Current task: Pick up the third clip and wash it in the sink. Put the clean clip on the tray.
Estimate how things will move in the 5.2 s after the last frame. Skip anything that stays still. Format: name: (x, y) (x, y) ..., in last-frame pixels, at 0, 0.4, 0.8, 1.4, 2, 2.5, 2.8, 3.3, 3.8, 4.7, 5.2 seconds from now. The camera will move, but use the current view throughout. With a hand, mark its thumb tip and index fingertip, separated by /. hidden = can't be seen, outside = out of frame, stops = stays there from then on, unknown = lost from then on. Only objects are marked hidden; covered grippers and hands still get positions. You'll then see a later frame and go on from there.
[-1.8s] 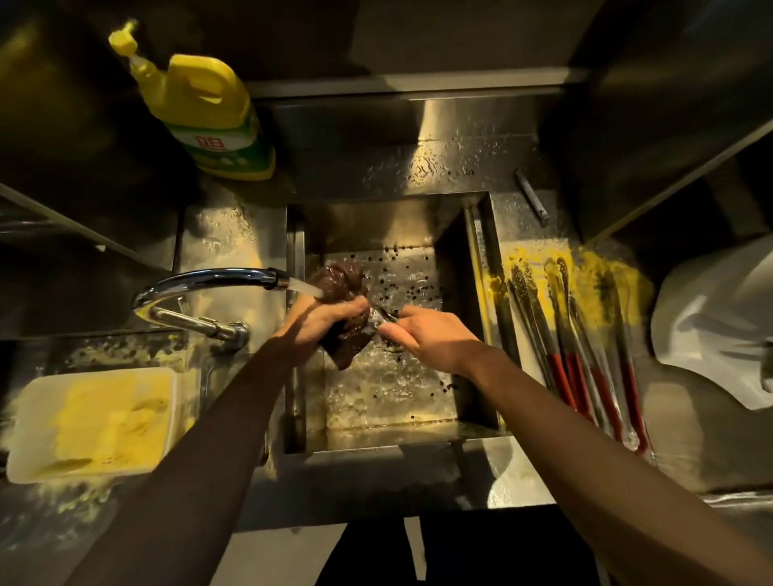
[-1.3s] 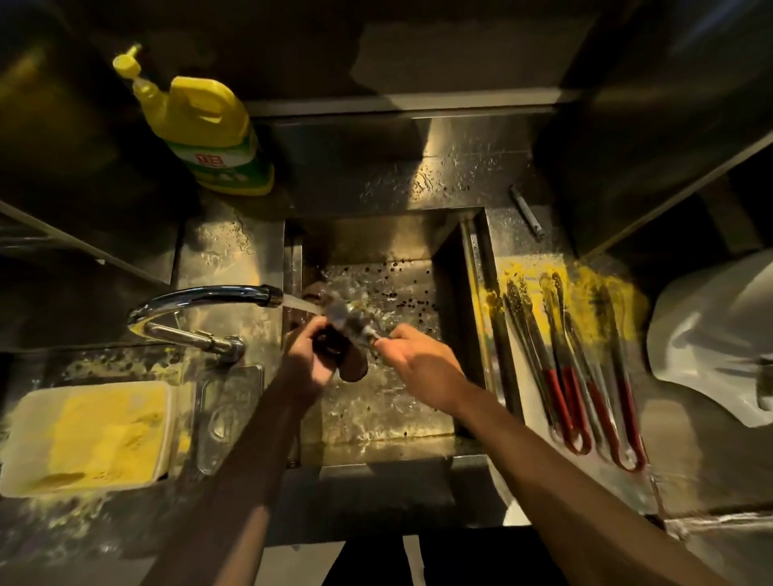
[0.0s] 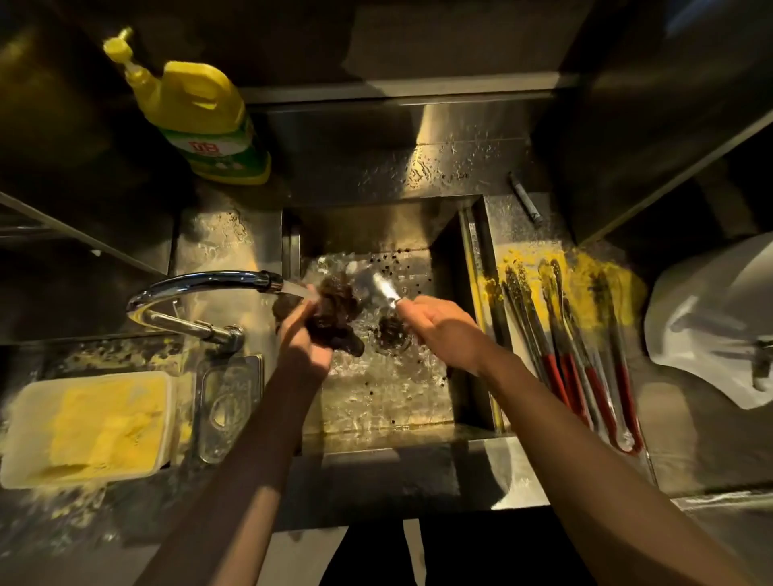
dark brown cloth: (330, 314) (334, 322) (323, 312) (322, 326) (453, 289) outside outside outside hidden hidden hidden
red-handled metal tongs: (406, 309) (386, 329) (390, 332) (419, 313) (583, 320) outside hidden hidden hidden hidden hidden
left hand: (319, 291)/(332, 286) (349, 297)/(358, 308) (357, 311)/(351, 311) (343, 311)/(338, 313) (494, 311)/(476, 296) outside outside outside unknown
right hand: (396, 305)/(410, 334) (370, 331)/(395, 359) (377, 336)/(407, 362) (408, 312)/(418, 341) (533, 302)/(521, 322) outside outside unknown

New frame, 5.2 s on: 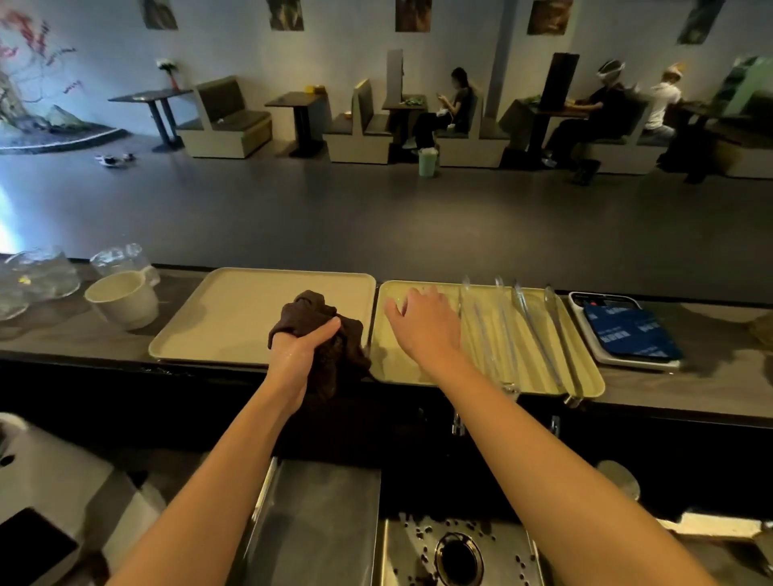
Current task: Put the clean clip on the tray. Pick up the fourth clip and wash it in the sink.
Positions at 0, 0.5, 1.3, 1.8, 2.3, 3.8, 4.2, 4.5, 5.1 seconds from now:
dark brown cloth: (322, 336) outside outside outside outside hidden hidden outside hidden
red-handled metal tongs: (430, 350) (405, 382) hidden hidden hidden hidden hidden hidden hidden
left hand: (338, 320)/(331, 314) outside outside outside outside unknown
right hand: (389, 294)/(404, 310) (44, 456)/(68, 492) outside outside outside outside outside outside outside

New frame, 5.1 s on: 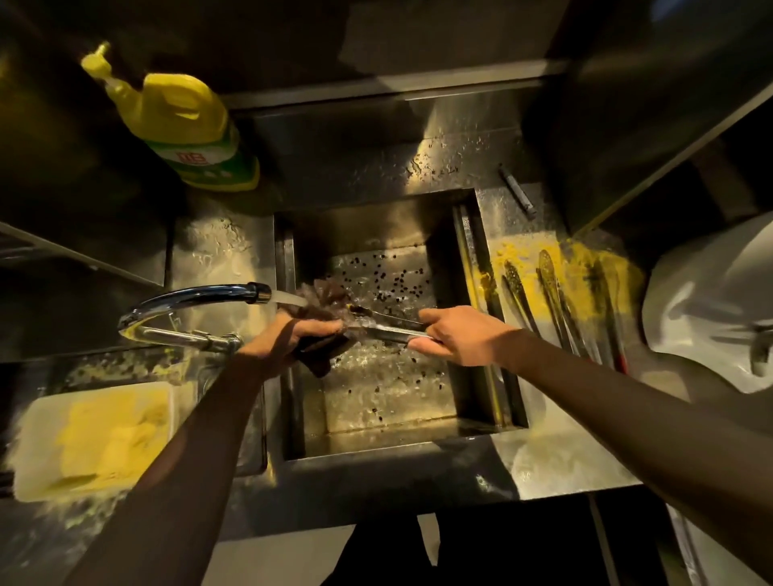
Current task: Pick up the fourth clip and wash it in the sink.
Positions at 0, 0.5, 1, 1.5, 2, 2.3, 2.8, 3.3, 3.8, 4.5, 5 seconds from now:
dark brown cloth: (321, 326) (340, 322) (340, 330) (344, 316) (340, 301) (363, 321) (331, 313) (348, 309) (338, 312) (470, 214) (589, 203)
red-handled metal tongs: (413, 331) (413, 340) (418, 331) (397, 346) (392, 335) (394, 325) (401, 328) (404, 327) (456, 300) (595, 195) (769, 204)
left hand: (344, 327)/(344, 329) (350, 360)/(358, 329) (315, 308)/(343, 302) (354, 301)/(354, 299) (343, 296)/(352, 291) (359, 311)/(365, 304) (336, 299)/(341, 307) (343, 289)/(360, 293) (346, 299)/(352, 303) (510, 223)/(485, 194) (641, 215)/(627, 164)
right hand: (411, 343)/(440, 354) (412, 351)/(443, 361) (416, 329)/(419, 353) (393, 352)/(411, 391) (388, 335)/(411, 368) (389, 326)/(405, 352) (403, 332)/(432, 350) (397, 335)/(421, 360) (452, 309)/(466, 331) (590, 215)/(566, 233) (737, 218)/(696, 255)

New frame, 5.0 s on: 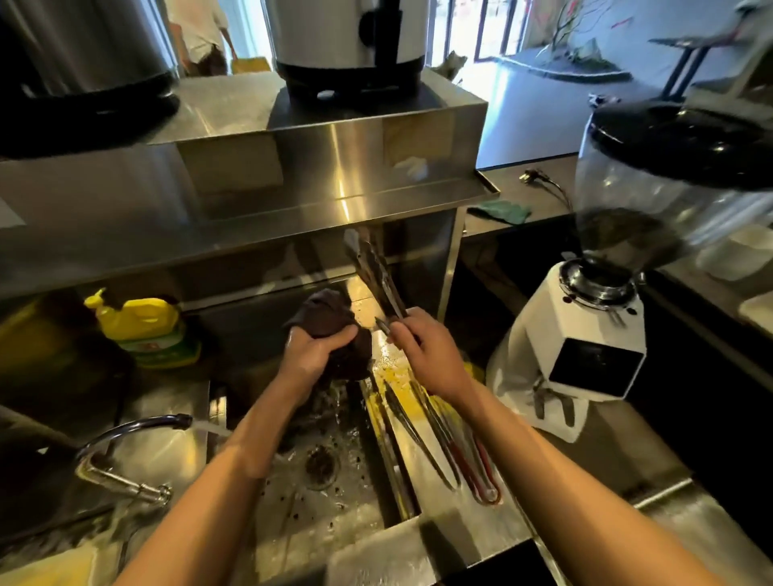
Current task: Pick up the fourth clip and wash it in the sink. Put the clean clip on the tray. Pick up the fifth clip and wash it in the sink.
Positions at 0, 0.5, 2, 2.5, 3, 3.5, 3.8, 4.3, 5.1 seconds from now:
dark brown cloth: (331, 329) (420, 343) outside outside outside (625, 364) (494, 386) (402, 416) (392, 417)
red-handled metal tongs: (399, 317) (493, 351) outside outside outside outside outside hidden hidden
left hand: (354, 330)/(343, 311) (446, 349)/(439, 331) outside outside outside (658, 363)/(652, 347) (516, 386)/(516, 376) (419, 411)/(401, 405) (404, 422)/(403, 408)
right hand: (392, 324)/(387, 342) (484, 354)/(473, 372) outside outside outside (686, 345)/(678, 366) (536, 370)/(539, 385) (445, 407)/(454, 403) (443, 428)/(458, 416)

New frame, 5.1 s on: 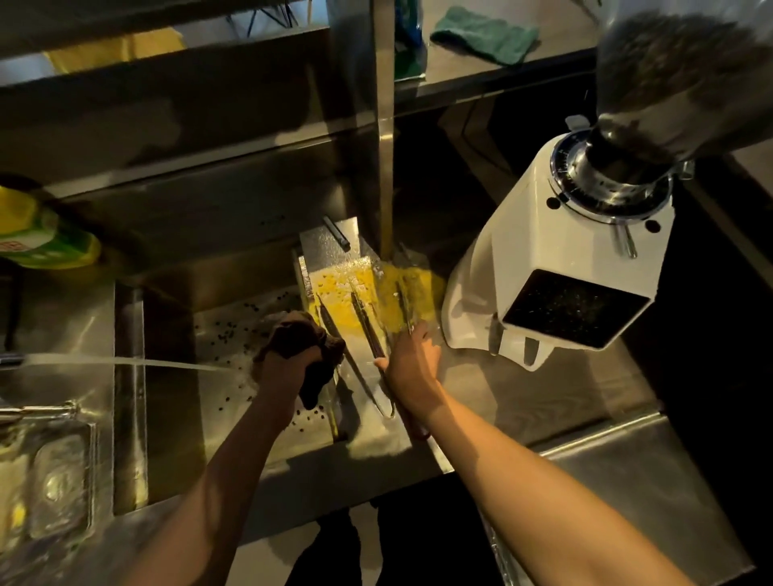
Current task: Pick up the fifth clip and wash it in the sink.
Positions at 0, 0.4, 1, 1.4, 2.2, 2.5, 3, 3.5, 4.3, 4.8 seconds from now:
dark brown cloth: (302, 350) (282, 362) (186, 363) (115, 371) (127, 368) (130, 385) (146, 379) (130, 368) (142, 366) (124, 352)
all-steel tongs with perforated tips: (360, 353) (361, 352) (304, 350) (242, 367) (243, 374) (249, 373) (247, 360) (247, 359) (229, 371) (246, 366)
left hand: (319, 355)/(318, 339) (296, 363)/(294, 350) (189, 367)/(188, 368) (115, 355)/(126, 361) (153, 362)/(155, 358) (157, 369)/(165, 366) (161, 371)/(175, 367) (153, 362)/(155, 348) (154, 359)/(154, 359) (160, 354)/(144, 352)
right hand: (379, 355)/(401, 340) (340, 371)/(363, 354) (272, 364)/(277, 376) (198, 379)/(211, 388) (195, 378)/(238, 388) (199, 373)/(248, 381) (196, 359)/(251, 362) (191, 358)/(251, 366) (180, 371)/(218, 385) (202, 359)/(236, 382)

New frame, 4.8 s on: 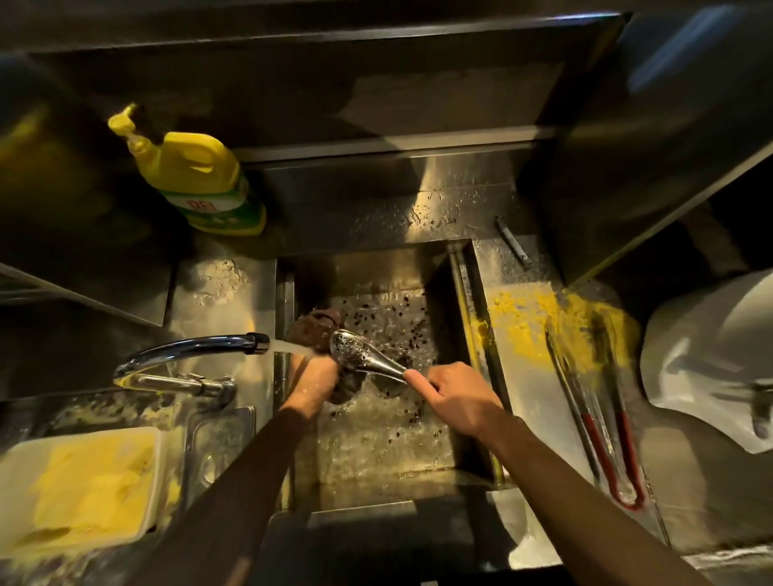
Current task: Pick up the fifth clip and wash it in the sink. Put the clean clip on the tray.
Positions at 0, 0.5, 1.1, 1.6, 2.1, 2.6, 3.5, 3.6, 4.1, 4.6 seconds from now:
dark brown cloth: (324, 346) (328, 356) (333, 360) (322, 368) (380, 363) (433, 338) outside outside outside outside
all-steel tongs with perforated tips: (403, 375) (391, 372) (402, 356) (413, 368) (468, 344) (539, 321) outside outside hidden hidden
left hand: (354, 353)/(349, 351) (341, 330)/(346, 343) (322, 330)/(340, 331) (333, 341)/(336, 343) (411, 359)/(403, 350) (475, 332)/(460, 312) outside outside outside unknown
right hand: (406, 370)/(435, 402) (394, 370)/(428, 400) (402, 356)/(430, 394) (416, 370)/(449, 402) (467, 360)/(470, 372) (544, 344)/(526, 351) outside outside unknown

